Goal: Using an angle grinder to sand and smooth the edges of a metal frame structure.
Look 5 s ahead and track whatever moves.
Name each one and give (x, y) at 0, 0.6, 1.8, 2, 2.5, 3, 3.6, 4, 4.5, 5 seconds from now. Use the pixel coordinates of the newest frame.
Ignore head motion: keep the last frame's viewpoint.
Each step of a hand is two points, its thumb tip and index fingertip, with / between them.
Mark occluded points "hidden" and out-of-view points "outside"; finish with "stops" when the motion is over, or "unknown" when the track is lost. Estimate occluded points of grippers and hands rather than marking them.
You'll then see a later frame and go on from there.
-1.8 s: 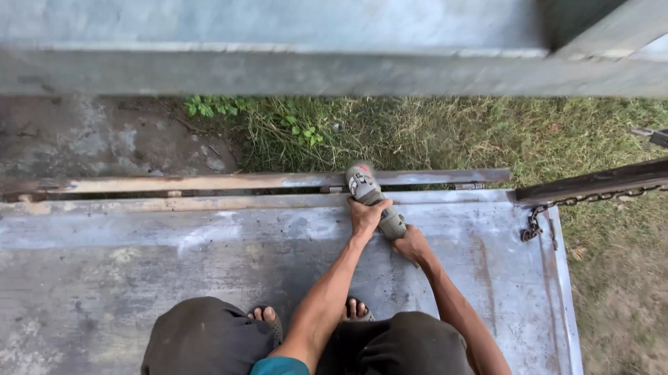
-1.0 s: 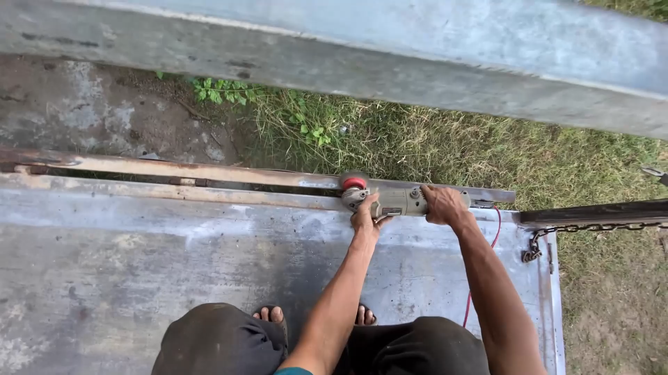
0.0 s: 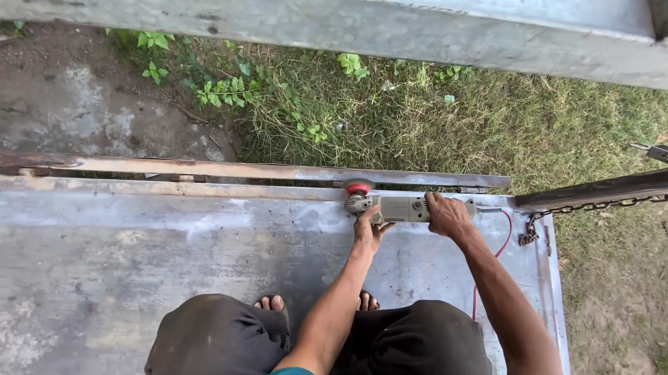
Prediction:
gray angle grinder with red wire cup brush: (402, 208) (423, 216) (425, 244) (429, 248) (445, 244) (437, 244) (471, 235) (414, 219) (459, 221) (463, 216)
left hand: (380, 202)/(377, 206) (398, 207)/(394, 211) (452, 219)/(409, 208) (459, 221)/(418, 211) (465, 236)/(418, 221) (466, 229)/(432, 227) (501, 210)/(457, 209) (436, 204)/(403, 199) (492, 213)/(456, 201) (476, 199)/(452, 203)
right hand: (436, 222)/(431, 204) (450, 240)/(452, 219) (406, 284)/(407, 288) (405, 283)/(408, 285) (424, 278)/(425, 275) (422, 276)/(421, 275) (452, 263)/(452, 265) (410, 254)/(410, 254) (441, 254)/(441, 255) (465, 245)/(464, 246)

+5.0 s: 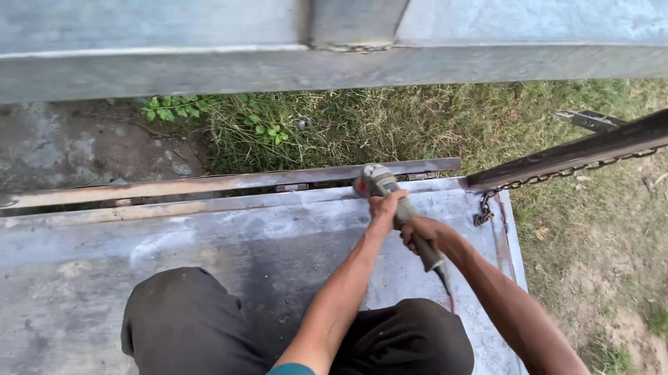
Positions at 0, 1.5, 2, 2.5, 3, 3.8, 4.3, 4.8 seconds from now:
gray angle grinder with red wire cup brush: (400, 210) (210, 227) (224, 257) (107, 249) (198, 253) (118, 247) (106, 246) (140, 221)
left hand: (408, 192)/(391, 198) (200, 207)/(195, 216) (217, 242)/(214, 236) (95, 223)/(87, 235) (185, 234)/(180, 225) (88, 227)/(93, 223) (70, 225)/(76, 229) (86, 213)/(96, 222)
right hand: (403, 240)/(404, 240) (233, 263)/(234, 265) (225, 298)/(227, 301) (124, 283)/(136, 279) (196, 294)/(198, 299) (138, 287)/(145, 288) (139, 280)/(143, 282) (188, 236)/(189, 211)

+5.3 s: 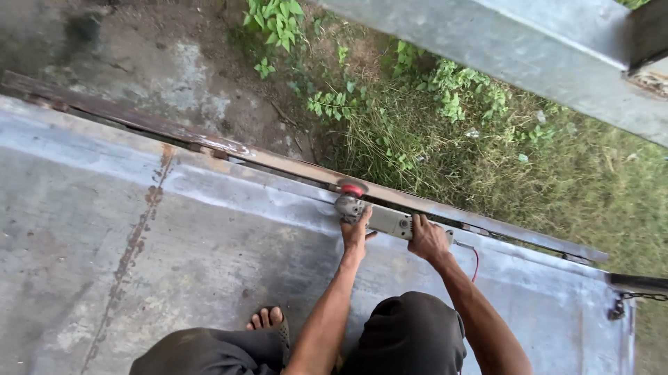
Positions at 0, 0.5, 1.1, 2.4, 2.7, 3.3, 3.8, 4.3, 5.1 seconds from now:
gray angle grinder with red wire cup brush: (388, 220) (380, 218) (355, 210) (341, 208) (384, 220) (399, 229) (435, 244) (428, 239) (471, 245)
left hand: (371, 205)/(350, 212) (367, 208)/(358, 212) (345, 193)/(327, 203) (343, 189)/(303, 199) (390, 200)/(356, 192) (419, 231)/(389, 220) (458, 246)/(432, 223) (446, 239)/(410, 225) (488, 245)/(455, 224)
right hand: (414, 243)/(415, 220) (404, 238)/(407, 218) (381, 229)/(383, 214) (359, 240)/(366, 224) (389, 253)/(395, 240) (391, 261)/(397, 259) (415, 264)/(415, 274) (431, 274)/(430, 265) (467, 278)/(464, 271)

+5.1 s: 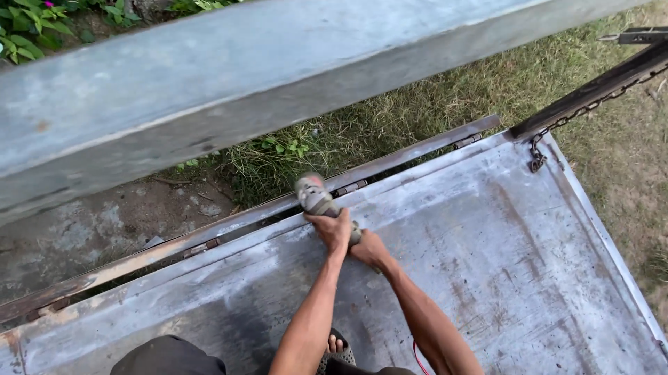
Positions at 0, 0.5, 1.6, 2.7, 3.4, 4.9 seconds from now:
gray angle grinder with red wire cup brush: (336, 219) (350, 217) (285, 246) (167, 291) (213, 316) outside
left hand: (343, 213)/(307, 212) (354, 213)/(318, 202) (285, 233)/(252, 229) (154, 281)/(135, 302) (174, 308)/(190, 301) outside/(15, 372)
right hand: (353, 252)/(355, 242) (355, 247)/(361, 246) (297, 278)/(302, 276) (203, 304)/(212, 287) (243, 357)/(249, 360) outside

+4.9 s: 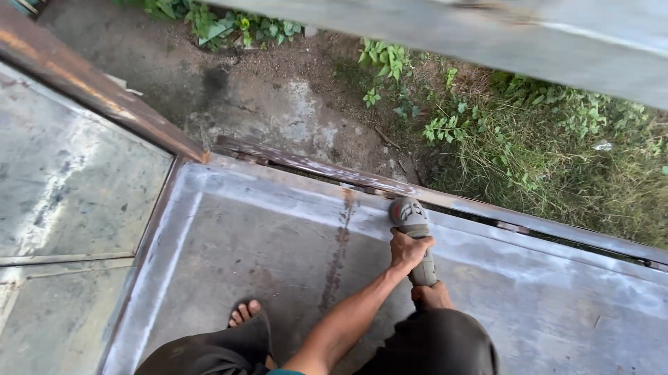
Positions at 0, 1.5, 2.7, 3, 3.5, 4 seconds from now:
gray angle grinder with red wire cup brush: (417, 252) (315, 221) (207, 206) (202, 206) (216, 186) (213, 190)
left hand: (429, 240)/(401, 232) (317, 201)/(301, 200) (196, 185)/(190, 192) (192, 182)/(184, 190) (206, 164)/(199, 170) (202, 168)/(194, 178)
right hand: (413, 281)/(417, 281) (315, 262)/(316, 264) (221, 242)/(224, 245) (218, 239)/(220, 242) (228, 223)/(229, 227) (228, 228)/(230, 230)

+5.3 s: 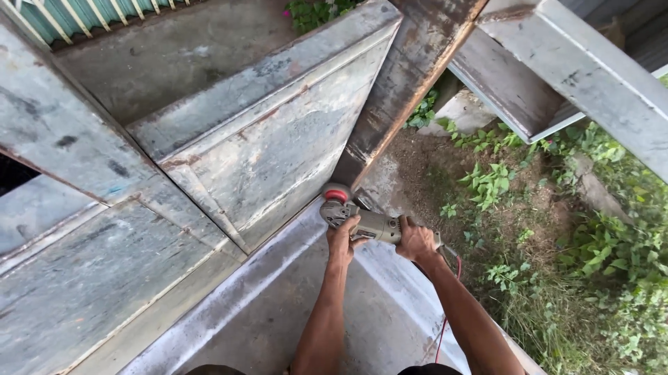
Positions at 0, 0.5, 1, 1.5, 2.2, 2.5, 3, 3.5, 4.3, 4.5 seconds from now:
gray angle grinder with red wire cup brush: (377, 226) (443, 205) (403, 220) (391, 217) (403, 224) (388, 224) (396, 229) (372, 226) (446, 202) (426, 210)
left hand: (365, 213)/(350, 217) (442, 201)/(405, 185) (387, 211)/(372, 212) (370, 207)/(363, 212) (384, 214)/(371, 212) (367, 214)/(363, 216) (379, 215)/(367, 214) (355, 209)/(344, 214) (455, 192)/(412, 172) (424, 194)/(389, 182)
right hand: (403, 247)/(403, 221) (459, 233)/(472, 205) (432, 242)/(432, 219) (426, 235)/(424, 212) (436, 244)/(434, 222) (421, 239)/(417, 223) (426, 258)/(430, 234) (401, 252)/(404, 232) (463, 239)/(477, 208) (451, 242)/(459, 210)

